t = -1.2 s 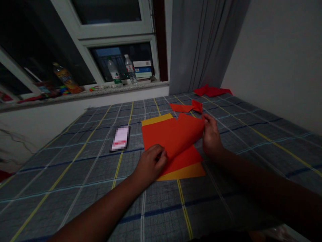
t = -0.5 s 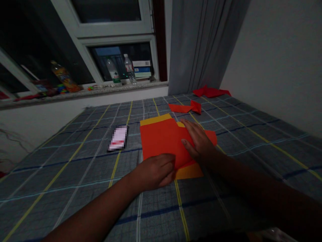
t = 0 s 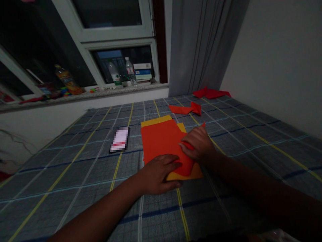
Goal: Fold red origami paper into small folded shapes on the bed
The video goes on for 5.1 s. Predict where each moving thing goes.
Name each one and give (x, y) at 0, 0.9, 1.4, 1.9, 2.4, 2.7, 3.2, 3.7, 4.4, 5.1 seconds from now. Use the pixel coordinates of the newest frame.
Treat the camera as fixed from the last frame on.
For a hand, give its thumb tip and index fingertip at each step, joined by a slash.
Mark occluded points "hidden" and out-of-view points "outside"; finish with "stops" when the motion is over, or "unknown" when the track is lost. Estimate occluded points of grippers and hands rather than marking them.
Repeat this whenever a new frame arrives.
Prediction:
red origami paper sheet: (182, 152) (176, 144) (171, 146) (169, 144) (167, 142) (168, 142) (167, 141) (168, 141) (168, 141) (173, 141)
left hand: (181, 187)/(183, 169) (164, 159)/(168, 152) (162, 158)/(162, 152) (159, 156)/(161, 151) (156, 161)/(159, 154) (157, 161)/(160, 154) (157, 160)/(160, 155) (160, 158)/(160, 154) (159, 159)/(162, 154) (163, 161)/(162, 154)
right hand: (181, 144)/(180, 144) (179, 168)/(167, 159) (170, 151)/(162, 146) (172, 165)/(165, 151) (180, 161)/(168, 150) (180, 162)/(168, 152) (179, 161)/(167, 152) (178, 161)/(167, 151) (178, 161)/(167, 151) (189, 144)/(189, 148)

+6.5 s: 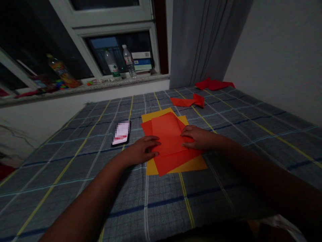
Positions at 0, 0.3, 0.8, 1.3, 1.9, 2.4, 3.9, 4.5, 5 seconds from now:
left hand: (157, 154)/(161, 145) (156, 149)/(160, 144) (157, 151)/(161, 145) (158, 152)/(161, 145) (158, 152)/(161, 146) (158, 152)/(161, 146) (170, 160)/(178, 154) stops
right hand: (183, 146)/(180, 137) (182, 154)/(179, 138) (179, 150)/(179, 139) (180, 150)/(179, 138) (182, 138)/(180, 138) (182, 134)/(178, 136) (186, 149)/(182, 152) (182, 128)/(178, 130) (182, 135)/(178, 132)

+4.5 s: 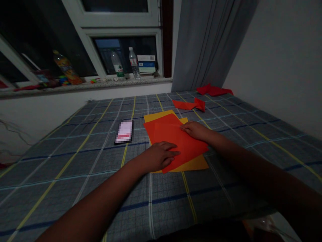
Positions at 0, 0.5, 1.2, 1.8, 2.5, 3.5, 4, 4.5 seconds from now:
right hand: (184, 130)/(180, 132) (183, 136)/(180, 133) (184, 139)/(183, 133) (182, 128)/(184, 124) (185, 148)/(186, 144) (188, 156)/(189, 152) (187, 160)/(188, 156) (185, 141)/(185, 139)

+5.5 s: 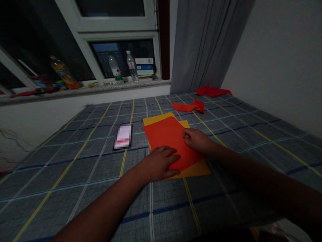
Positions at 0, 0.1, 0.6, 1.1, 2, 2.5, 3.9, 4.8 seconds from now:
left hand: (179, 174)/(181, 158) (180, 175)/(181, 156) (179, 167)/(180, 158) (181, 176)/(180, 159) (167, 155)/(172, 148) (174, 158)/(175, 152) (166, 153)/(171, 148) (167, 156)/(173, 155)
right hand: (187, 138)/(182, 137) (187, 140)/(183, 140) (186, 136)/(183, 134) (182, 135)/(182, 130) (193, 128)/(197, 126) (185, 139)/(180, 137) (179, 152)/(175, 152) (179, 153)/(175, 155)

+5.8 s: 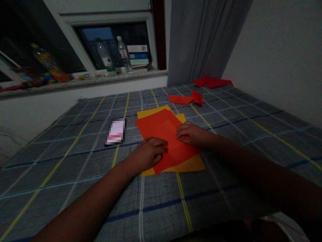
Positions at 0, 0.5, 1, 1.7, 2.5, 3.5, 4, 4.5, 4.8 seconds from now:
left hand: (161, 154)/(168, 153) (160, 154)/(167, 154) (161, 154)/(168, 150) (167, 159)/(173, 154) (164, 160)/(174, 155) (170, 159)/(167, 148) (153, 145)/(158, 140) (150, 140)/(154, 139) (149, 140)/(154, 139)
right hand: (179, 140)/(177, 142) (185, 139)/(179, 141) (185, 141)/(177, 142) (176, 151)/(172, 148) (182, 122)/(181, 123) (179, 145)/(173, 137) (178, 139)/(174, 138) (174, 137)/(172, 134) (176, 136)/(175, 134)

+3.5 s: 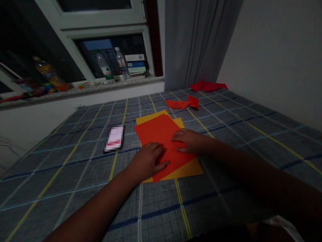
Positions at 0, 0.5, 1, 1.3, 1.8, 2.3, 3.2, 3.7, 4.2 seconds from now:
red origami paper sheet: (166, 142) (164, 141) (161, 141) (161, 141) (160, 140) (162, 141) (167, 142) (164, 142) (159, 138)
left hand: (169, 163)/(165, 152) (151, 150)/(156, 145) (148, 145)/(152, 144) (147, 146)/(152, 144) (149, 145)/(151, 140) (150, 149)/(157, 146) (154, 143)/(149, 143) (164, 149)/(157, 145) (151, 147)/(151, 136)
right hand: (177, 150)/(171, 141) (176, 143)/(172, 142) (172, 141)/(170, 139) (173, 141)/(172, 139) (173, 139)/(172, 137) (177, 134)/(172, 128) (182, 127)/(180, 120) (166, 152)/(159, 144) (173, 143)/(163, 142)

